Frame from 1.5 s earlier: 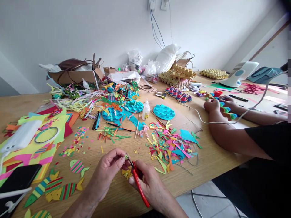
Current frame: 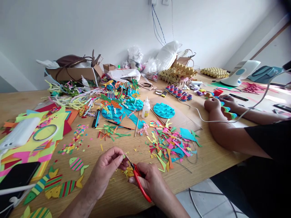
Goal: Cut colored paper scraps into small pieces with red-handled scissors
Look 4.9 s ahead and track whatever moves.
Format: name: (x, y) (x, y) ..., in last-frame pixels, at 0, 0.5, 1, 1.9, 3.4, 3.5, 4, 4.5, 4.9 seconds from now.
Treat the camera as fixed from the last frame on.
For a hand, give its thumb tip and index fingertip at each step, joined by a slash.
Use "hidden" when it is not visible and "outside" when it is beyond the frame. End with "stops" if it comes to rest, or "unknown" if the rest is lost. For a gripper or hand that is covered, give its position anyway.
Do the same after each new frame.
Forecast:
red-handled scissors: (136, 176) (141, 169) (137, 159) (137, 169) (131, 172) (131, 173) (132, 173) (134, 173) (143, 172)
tiny yellow-green paper piece: (124, 156) (125, 155) (127, 162) (123, 156) (123, 155) (123, 155) (122, 156) (116, 155) (68, 144)
left hand: (126, 156)/(126, 159) (126, 158)/(125, 162) (128, 162)/(127, 170) (123, 157)/(122, 163) (125, 157)/(127, 160) (125, 157)/(126, 160) (124, 156)/(127, 159) (115, 154)/(116, 158) (69, 144)/(67, 149)
right hand: (127, 174)/(142, 181) (129, 170)/(137, 173) (131, 163)/(133, 162) (128, 166)/(138, 173) (123, 171)/(132, 176) (123, 171)/(133, 176) (123, 172)/(134, 178) (128, 172)/(137, 177) (138, 171)/(143, 176)

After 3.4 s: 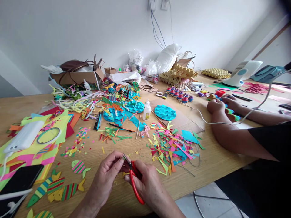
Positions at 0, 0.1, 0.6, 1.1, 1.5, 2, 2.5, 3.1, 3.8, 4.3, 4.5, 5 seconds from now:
red-handled scissors: (133, 176) (133, 176) (133, 176) (135, 176) (144, 175) (142, 174) (150, 186) (166, 154) (174, 151) (153, 157) (153, 156) (152, 158)
tiny yellow-green paper piece: (124, 158) (124, 158) (123, 159) (117, 158) (71, 147) hidden hidden hidden hidden hidden hidden hidden
light green paper scrap: hidden hidden hidden hidden hidden hidden hidden hidden (163, 154) (141, 155) (139, 158) (137, 154)
left hand: (126, 159)/(128, 163) (126, 159)/(128, 163) (125, 159)/(128, 162) (116, 157)/(117, 161) (72, 147)/(70, 152) (71, 145)/(73, 147) (109, 166)/(120, 167) (121, 172)/(123, 180) (128, 170)/(130, 174) (141, 159)/(140, 166) (138, 163)/(137, 169) (138, 158)/(137, 164)
right hand: (125, 174)/(134, 179) (125, 174)/(135, 180) (124, 175)/(136, 181) (130, 175)/(138, 180) (139, 174)/(145, 179) (141, 172)/(145, 173) (153, 184)/(152, 186) (168, 156)/(167, 155) (164, 151)/(166, 153) (141, 157)/(145, 158) stops

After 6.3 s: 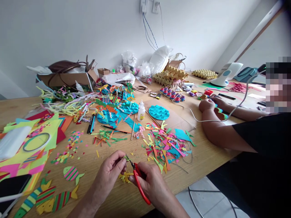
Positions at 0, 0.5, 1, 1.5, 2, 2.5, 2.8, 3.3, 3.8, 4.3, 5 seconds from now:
red-handled scissors: (137, 177) (138, 178) (133, 178) (132, 177) (133, 178) (133, 178) (133, 180) stops
light green paper scrap: (127, 159) (125, 158) (124, 157) (125, 159) (123, 159) (123, 159) (122, 162) stops
left hand: (127, 159)/(127, 164) (126, 159)/(125, 166) (124, 158)/(126, 165) (125, 160)/(127, 166) (123, 160)/(124, 165) (123, 161)/(124, 167) (123, 163)/(123, 171) (122, 166)/(122, 175) stops
right hand: (128, 174)/(142, 181) (129, 177)/(141, 181) (126, 177)/(134, 179) (125, 177)/(132, 180) (124, 176)/(138, 182) (124, 176)/(137, 183) (123, 180)/(136, 184) (123, 182)/(138, 184) (125, 182)/(140, 185) stops

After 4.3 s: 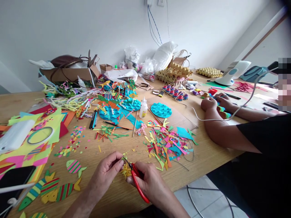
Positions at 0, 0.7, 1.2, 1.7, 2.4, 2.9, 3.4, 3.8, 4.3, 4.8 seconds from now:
red-handled scissors: (135, 176) (134, 176) (135, 176) (131, 176) (132, 175) (133, 175) (132, 176) (133, 177) (134, 177) (135, 160)
light green paper scrap: (124, 157) (124, 158) (122, 157) (121, 157) (122, 156) (122, 156) (122, 157) (121, 158) (119, 160) (123, 163)
left hand: (124, 161)/(124, 167) (124, 160)/(124, 168) (122, 159)/(122, 166) (120, 159)/(122, 164) (121, 159)/(123, 163) (121, 160)/(122, 164) (122, 161)/(121, 168) (120, 161)/(121, 167) (117, 159)/(117, 165) (121, 163)/(120, 170)
right hand: (125, 176)/(139, 180) (125, 177)/(139, 181) (126, 176)/(139, 181) (121, 177)/(133, 179) (122, 176)/(136, 180) (122, 177)/(137, 181) (122, 179)/(137, 181) (123, 178)/(138, 181) (126, 179)/(140, 181) (128, 168)/(129, 165)

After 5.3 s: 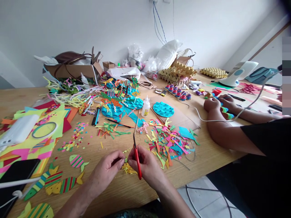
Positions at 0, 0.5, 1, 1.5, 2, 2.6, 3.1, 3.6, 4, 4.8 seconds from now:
red-handled scissors: (136, 156) (135, 156) (129, 171) (128, 170) (129, 170) (130, 171) (129, 172) (130, 171) (131, 170) (129, 156)
light green paper scrap: (126, 160) (126, 159) (120, 153) (121, 152) (120, 153) (119, 154) (120, 155) (121, 155) (120, 156) (123, 157)
left hand: (125, 160)/(123, 167) (125, 160)/(124, 168) (119, 152)/(121, 158) (120, 154)/(124, 156) (120, 155)/(124, 157) (118, 154)/(121, 158) (120, 155)/(122, 159) (120, 156)/(123, 158) (119, 155)/(121, 159) (122, 161)/(123, 165)
right hand: (129, 162)/(131, 159) (129, 160)/(131, 159) (123, 170)/(131, 173) (121, 169)/(129, 173) (121, 169)/(132, 175) (122, 170)/(135, 175) (122, 172)/(133, 175) (122, 171)/(135, 175) (123, 171)/(136, 175) (126, 158)/(128, 160)

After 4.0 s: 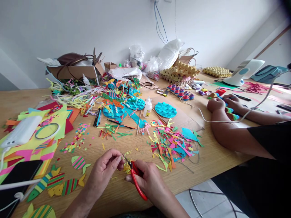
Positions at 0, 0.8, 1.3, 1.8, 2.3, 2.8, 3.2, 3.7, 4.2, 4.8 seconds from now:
red-handled scissors: (134, 173) (131, 159) (134, 156) (135, 157) (133, 174) (133, 174) (133, 174) (132, 174) (133, 175) (137, 172)
light green paper scrap: (122, 158) (125, 159) (125, 158) (126, 158) (123, 157) (122, 158) (121, 159) (121, 157) (121, 160) (118, 162)
left hand: (121, 157)/(123, 162) (124, 163)/(125, 167) (124, 161)/(124, 169) (125, 160)/(125, 168) (122, 159)/(123, 166) (121, 159)/(123, 166) (121, 161)/(122, 169) (120, 159)/(122, 165) (121, 161)/(122, 170) (117, 161)/(115, 170)
right hand: (125, 174)/(138, 178) (128, 160)/(130, 162) (128, 159)/(129, 159) (129, 159)/(131, 161) (124, 177)/(136, 178) (123, 176)/(137, 178) (124, 176)/(139, 178) (123, 177)/(136, 178) (124, 177)/(138, 179) (129, 174)/(141, 177)

